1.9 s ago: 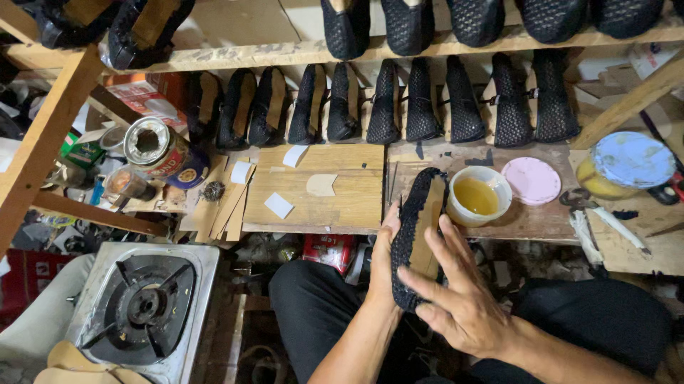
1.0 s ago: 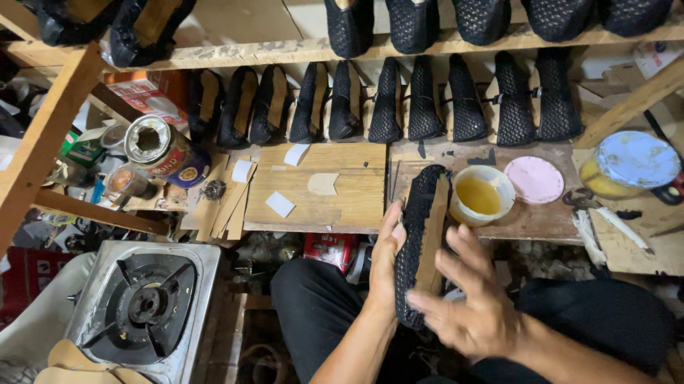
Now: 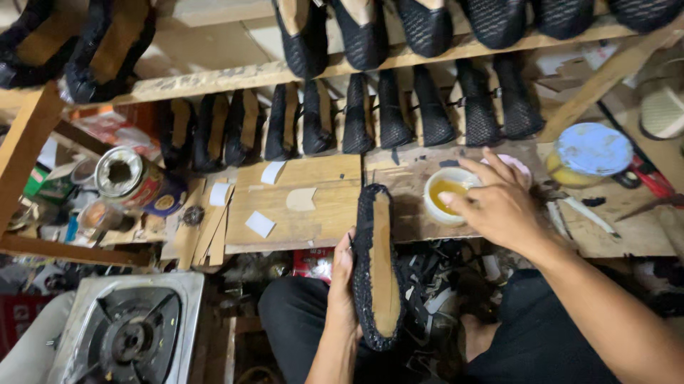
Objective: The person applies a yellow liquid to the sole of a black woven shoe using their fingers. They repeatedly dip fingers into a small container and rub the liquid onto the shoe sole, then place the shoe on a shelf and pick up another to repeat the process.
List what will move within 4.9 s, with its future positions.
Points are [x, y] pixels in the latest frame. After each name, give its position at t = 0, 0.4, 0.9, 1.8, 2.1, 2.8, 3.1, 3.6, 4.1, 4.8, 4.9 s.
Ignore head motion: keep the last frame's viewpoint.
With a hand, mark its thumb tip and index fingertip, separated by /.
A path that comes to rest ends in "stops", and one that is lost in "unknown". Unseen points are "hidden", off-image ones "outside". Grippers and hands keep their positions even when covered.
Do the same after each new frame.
black woven shoe with tan sole: [377, 267] [401, 257] [401, 256] [407, 273] [392, 280] [394, 285] [410, 288] [408, 285] [410, 289] [393, 281] [388, 283]
left hand: [344, 251]/[356, 229] [375, 240]/[381, 218] [376, 243]/[380, 218] [377, 264]/[386, 233] [359, 266]/[371, 237] [366, 264]/[383, 237] [384, 270]/[398, 244] [382, 272]/[391, 240] [388, 276]/[397, 247] [365, 259]/[387, 232] [352, 266]/[381, 234]
right hand: [449, 203]/[466, 201] [413, 318]/[395, 276] [411, 321]/[396, 304] [413, 285]/[401, 267] [433, 248]/[435, 225] [446, 253]/[441, 231] [419, 270]/[412, 222] [418, 286]/[405, 265] [435, 247]/[425, 224] [426, 273]/[421, 253] [442, 228]/[448, 214]

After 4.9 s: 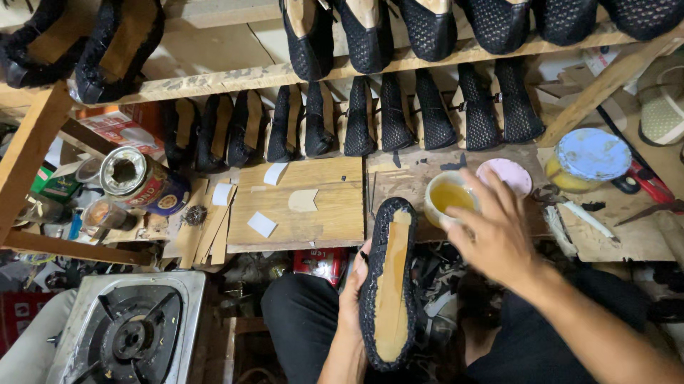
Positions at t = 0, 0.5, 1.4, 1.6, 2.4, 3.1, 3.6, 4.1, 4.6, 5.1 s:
black woven shoe with tan sole: [389, 284] [399, 289] [401, 288] [401, 288] [410, 264] [386, 252] [402, 286] [398, 247] [416, 247] [412, 247]
left hand: [353, 267]/[382, 236] [372, 277]/[386, 246] [375, 273]/[390, 244] [376, 272]/[391, 244] [383, 241]/[393, 221] [336, 282]/[353, 221] [373, 294]/[394, 256] [376, 256]/[378, 221] [395, 262]/[389, 224] [390, 252]/[389, 218]
right hand: [443, 231]/[449, 216] [453, 231]/[451, 227] [432, 245]/[426, 217] [430, 244]/[423, 218] [413, 304]/[394, 278] [445, 292]/[427, 234] [441, 205]/[445, 190] [456, 254]/[445, 259] [428, 313]/[412, 271] [438, 322]/[421, 304]

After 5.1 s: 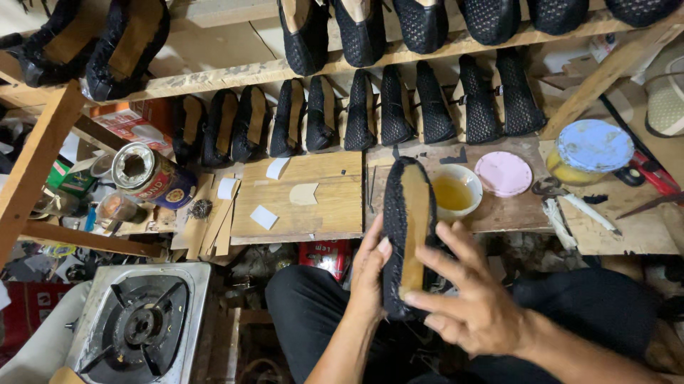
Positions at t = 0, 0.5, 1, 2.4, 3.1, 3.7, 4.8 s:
black woven shoe with tan sole: [409, 239] [394, 237] [414, 232] [389, 252] [400, 260] [371, 257] [401, 260]
left hand: [387, 244]/[387, 211] [375, 242]/[378, 212] [394, 237]/[396, 206] [363, 259]/[375, 223] [371, 283]/[377, 235] [347, 271]/[353, 232] [369, 275]/[385, 231]
right hand: [431, 311]/[415, 294] [447, 218]/[461, 209] [422, 304]/[398, 279] [452, 206]/[450, 197] [478, 243]/[434, 226] [438, 201]/[442, 188] [436, 228]/[420, 190]

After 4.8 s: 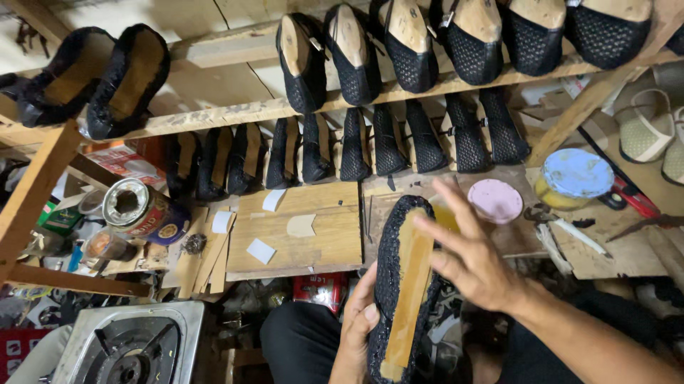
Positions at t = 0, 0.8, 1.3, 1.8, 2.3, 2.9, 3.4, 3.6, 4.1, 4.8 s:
black woven shoe with tan sole: [404, 290] [382, 295] [400, 300] [388, 288] [366, 281] [193, 84] [184, 81] [182, 76] stops
left hand: [373, 308]/[385, 261] [356, 307]/[368, 267] [369, 318]/[387, 272] [358, 301]/[374, 257] [328, 334]/[344, 291] [179, 101]/[176, 82] [142, 107]/[178, 109] [145, 101]/[176, 101] [204, 165]/[225, 164] [305, 215]/[302, 217]
right hand: [438, 257]/[419, 219] [430, 262]/[431, 247] [445, 252]/[417, 233] [452, 260]/[427, 235] [445, 221]/[433, 189] [408, 292]/[394, 257] [421, 301]/[396, 278] [426, 317]/[406, 290] [503, 257]/[512, 231] [489, 211]/[498, 183]

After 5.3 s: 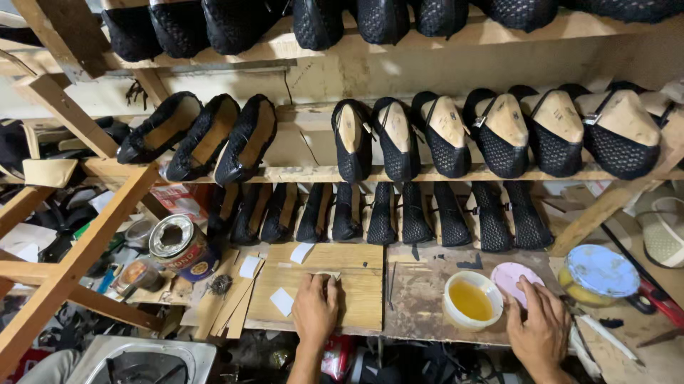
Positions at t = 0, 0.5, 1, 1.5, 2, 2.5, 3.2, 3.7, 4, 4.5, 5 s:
black woven shoe with tan sole: [352, 140] [352, 140] [351, 137] [343, 145] [375, 271] [376, 318] [420, 335] [441, 351] [439, 356] [399, 338] [427, 327]
left hand: [332, 281]/[326, 280] [349, 173]/[325, 151] [352, 141]/[333, 137] [319, 154]/[332, 156] [350, 295]/[367, 262] [346, 335]/[367, 296] [388, 324]/[409, 296] [410, 340]/[426, 313] [411, 342]/[426, 315] [370, 330]/[392, 309] [398, 316]/[411, 292]
right hand: [510, 298]/[522, 274] [507, 295]/[515, 269] [507, 298]/[515, 276] [507, 293]/[515, 272] [516, 296]/[517, 276] [482, 310]/[488, 288] [498, 303]/[486, 314] [450, 380]/[433, 341] [447, 369]/[433, 346] [456, 328]/[465, 291] outside/[439, 354]

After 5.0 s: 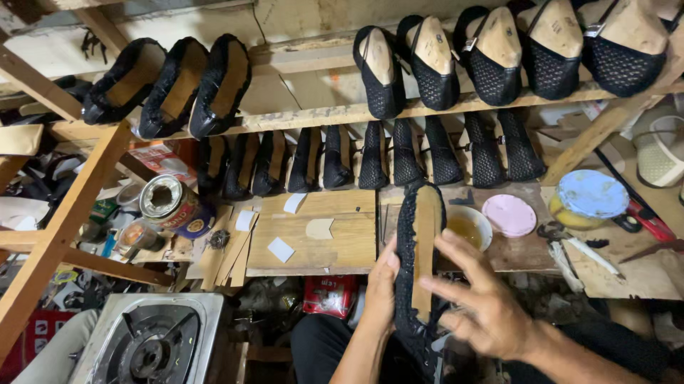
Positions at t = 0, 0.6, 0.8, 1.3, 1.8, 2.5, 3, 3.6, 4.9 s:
black woven shoe with tan sole: [420, 262] [397, 264] [402, 262] [427, 258] [425, 259] [419, 257] [429, 267] [437, 269] [399, 281]
left hand: [391, 254]/[405, 232] [371, 258]/[391, 240] [372, 258]/[389, 237] [398, 245]/[412, 223] [394, 242]/[411, 223] [391, 241]/[406, 219] [401, 245]/[422, 233] [408, 248]/[432, 241] [368, 259]/[393, 242]
right hand: [450, 316]/[430, 284] [447, 251]/[457, 228] [453, 255]/[464, 241] [433, 338]/[415, 300] [439, 333]/[421, 309] [446, 333]/[424, 308] [432, 332]/[413, 311] [447, 344]/[425, 321] [464, 253]/[484, 250]

